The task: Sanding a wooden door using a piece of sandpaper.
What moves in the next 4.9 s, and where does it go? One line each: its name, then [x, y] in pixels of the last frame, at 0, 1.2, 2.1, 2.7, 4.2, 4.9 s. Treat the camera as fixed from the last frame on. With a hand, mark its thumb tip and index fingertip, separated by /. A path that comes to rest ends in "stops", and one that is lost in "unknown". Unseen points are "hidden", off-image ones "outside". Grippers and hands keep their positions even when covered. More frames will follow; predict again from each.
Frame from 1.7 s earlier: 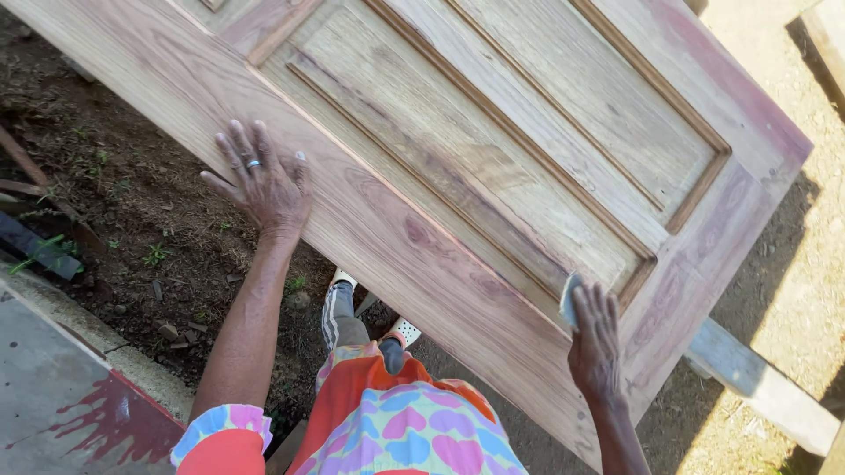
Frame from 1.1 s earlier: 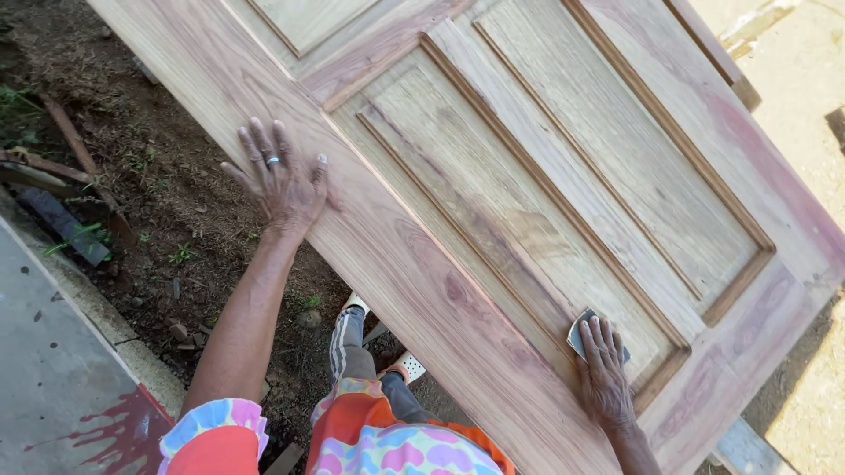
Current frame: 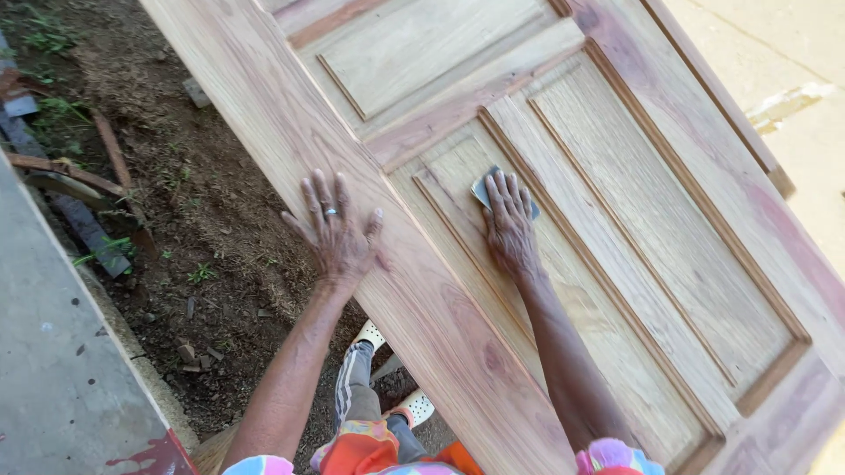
folded dark gray sandpaper: [503, 195] [500, 196] [658, 392] [537, 253] [596, 345] [475, 164]
left hand: [381, 214]/[338, 176] [355, 183]/[295, 156] stops
right hand: [486, 208]/[493, 176] [483, 204]/[493, 175] [640, 400]/[664, 381] [520, 260]/[537, 234] [579, 351]/[600, 329] [458, 174]/[466, 145]

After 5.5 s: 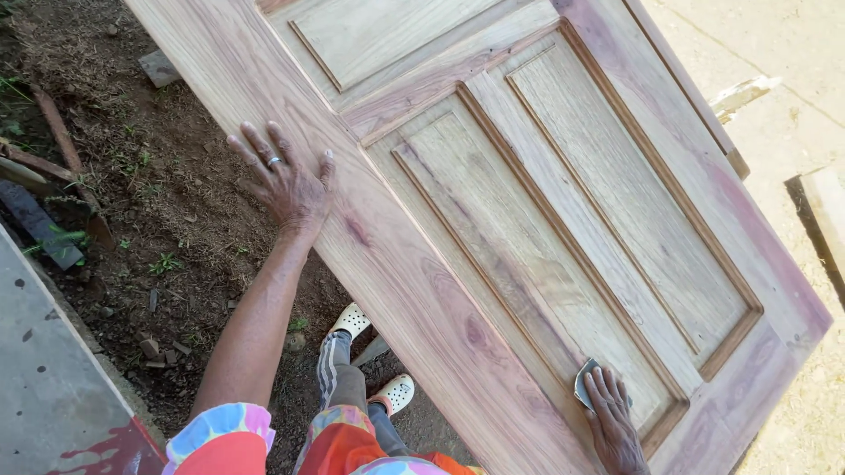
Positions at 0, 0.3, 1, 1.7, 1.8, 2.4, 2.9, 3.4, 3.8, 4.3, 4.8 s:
folded dark gray sandpaper: [597, 387] [547, 331] [426, 175] [586, 388] [592, 396] [473, 229] [440, 176] [588, 375] [556, 319] [511, 214] [476, 160]
left hand: [329, 154]/[265, 127] [325, 152]/[262, 123] [332, 156]/[272, 126] [329, 152]/[266, 122] [332, 153]/[268, 125] [331, 158]/[270, 130] [336, 161]/[279, 132] [339, 163]/[282, 132] [337, 164]/[277, 134] [339, 168]/[284, 136] [341, 171]/[284, 142]
right hand: [589, 406]/[591, 374] [542, 353]/[537, 320] [423, 196]/[411, 163] [580, 407]/[577, 373] [583, 419]/[582, 383] [463, 250]/[459, 219] [426, 190]/[431, 160] [574, 391]/[581, 361] [541, 335]/[549, 305] [493, 232]/[497, 202] [454, 173]/[460, 142]

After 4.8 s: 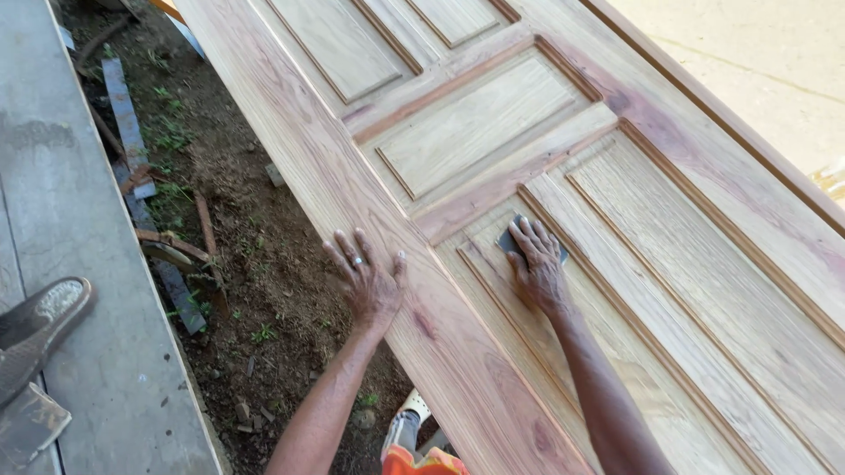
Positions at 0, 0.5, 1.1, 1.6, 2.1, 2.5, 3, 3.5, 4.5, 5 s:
folded dark gray sandpaper: [528, 241] [650, 450] [604, 392] [540, 285] [518, 236] [703, 462] [589, 363] [522, 276] [651, 456] [547, 316]
left hand: [401, 255]/[354, 233] [401, 247]/[354, 225] [399, 249]/[351, 226] [399, 253]/[352, 230] [399, 252]/[353, 229] [404, 243]/[357, 221] stops
right hand: [507, 255]/[512, 224] [635, 466]/[641, 431] [592, 411]/[587, 378] [525, 300]/[522, 274] [504, 250]/[503, 225] [685, 471]/[698, 441] [576, 379]/[574, 348] [506, 292]/[504, 266] [633, 471]/[637, 439] [530, 333]/[531, 308]

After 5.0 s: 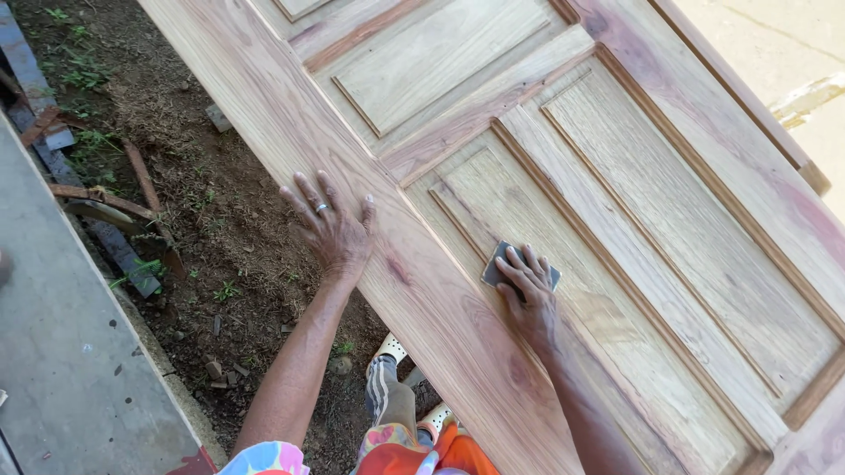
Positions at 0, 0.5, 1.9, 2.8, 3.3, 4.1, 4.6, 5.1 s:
folded dark gray sandpaper: [515, 268] [465, 205] [537, 224] [490, 169] [531, 226] [571, 267] [588, 281] [664, 369]
right hand: [499, 285]/[499, 260] [448, 219]/[449, 193] [518, 236]/[520, 210] [467, 179]/[484, 150] [512, 241]/[531, 210] [542, 277]/[567, 250] [568, 292]/[586, 263] [640, 369]/[665, 351]

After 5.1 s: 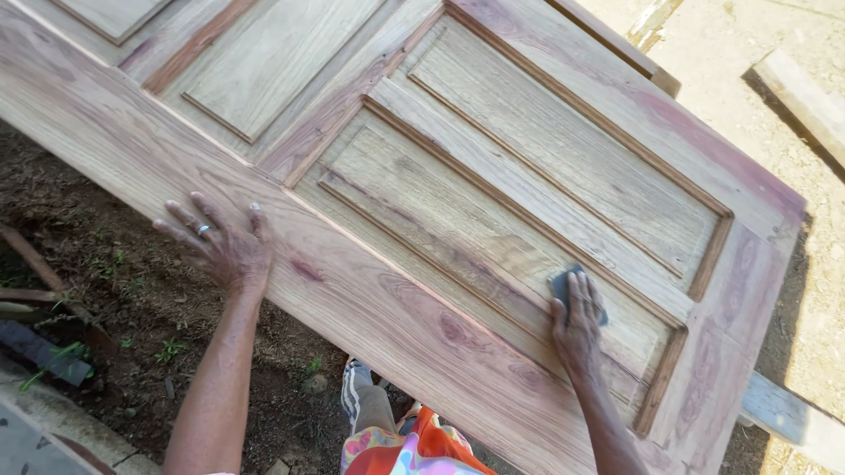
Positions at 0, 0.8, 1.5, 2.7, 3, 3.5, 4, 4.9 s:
folded dark gray sandpaper: [576, 293] [383, 155] [577, 343] [349, 194] [339, 189] [591, 359] [500, 277] [596, 348]
left hand: [253, 209]/[188, 198] [256, 215]/[190, 205] [252, 209]/[187, 195] [247, 211]/[179, 201] [248, 209]/[182, 201] [251, 205]/[187, 197] [409, 310]/[374, 277] [334, 297]/[275, 289]
right hand: [556, 300]/[573, 276] [365, 167]/[372, 137] [562, 365]/[567, 333] [335, 216]/[333, 182] [328, 212]/[321, 183] [573, 378]/[573, 353] [488, 296]/[486, 272] [583, 366]/[585, 344]

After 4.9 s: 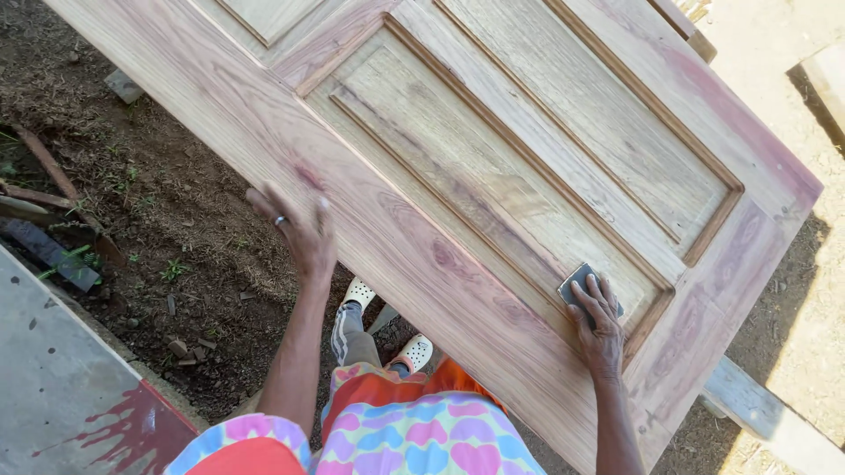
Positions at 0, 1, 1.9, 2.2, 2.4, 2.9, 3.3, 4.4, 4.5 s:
folded dark gray sandpaper: [586, 290] [544, 243] [479, 176] [462, 228] [452, 248] [444, 238] [446, 230] [407, 189] [428, 208]
left hand: [333, 199]/[277, 178] [273, 199]/[294, 203] [283, 199]/[290, 207] [281, 199]/[287, 207] [283, 198]/[284, 206] [284, 197]/[289, 204] [287, 195]/[289, 204] stops
right hand: [570, 307]/[575, 285] [526, 262]/[525, 240] [474, 191]/[474, 171] [474, 237]/[468, 227] [441, 269]/[448, 236] [468, 271]/[443, 229] [460, 257]/[441, 217] [426, 215]/[404, 177] [443, 232]/[426, 197]

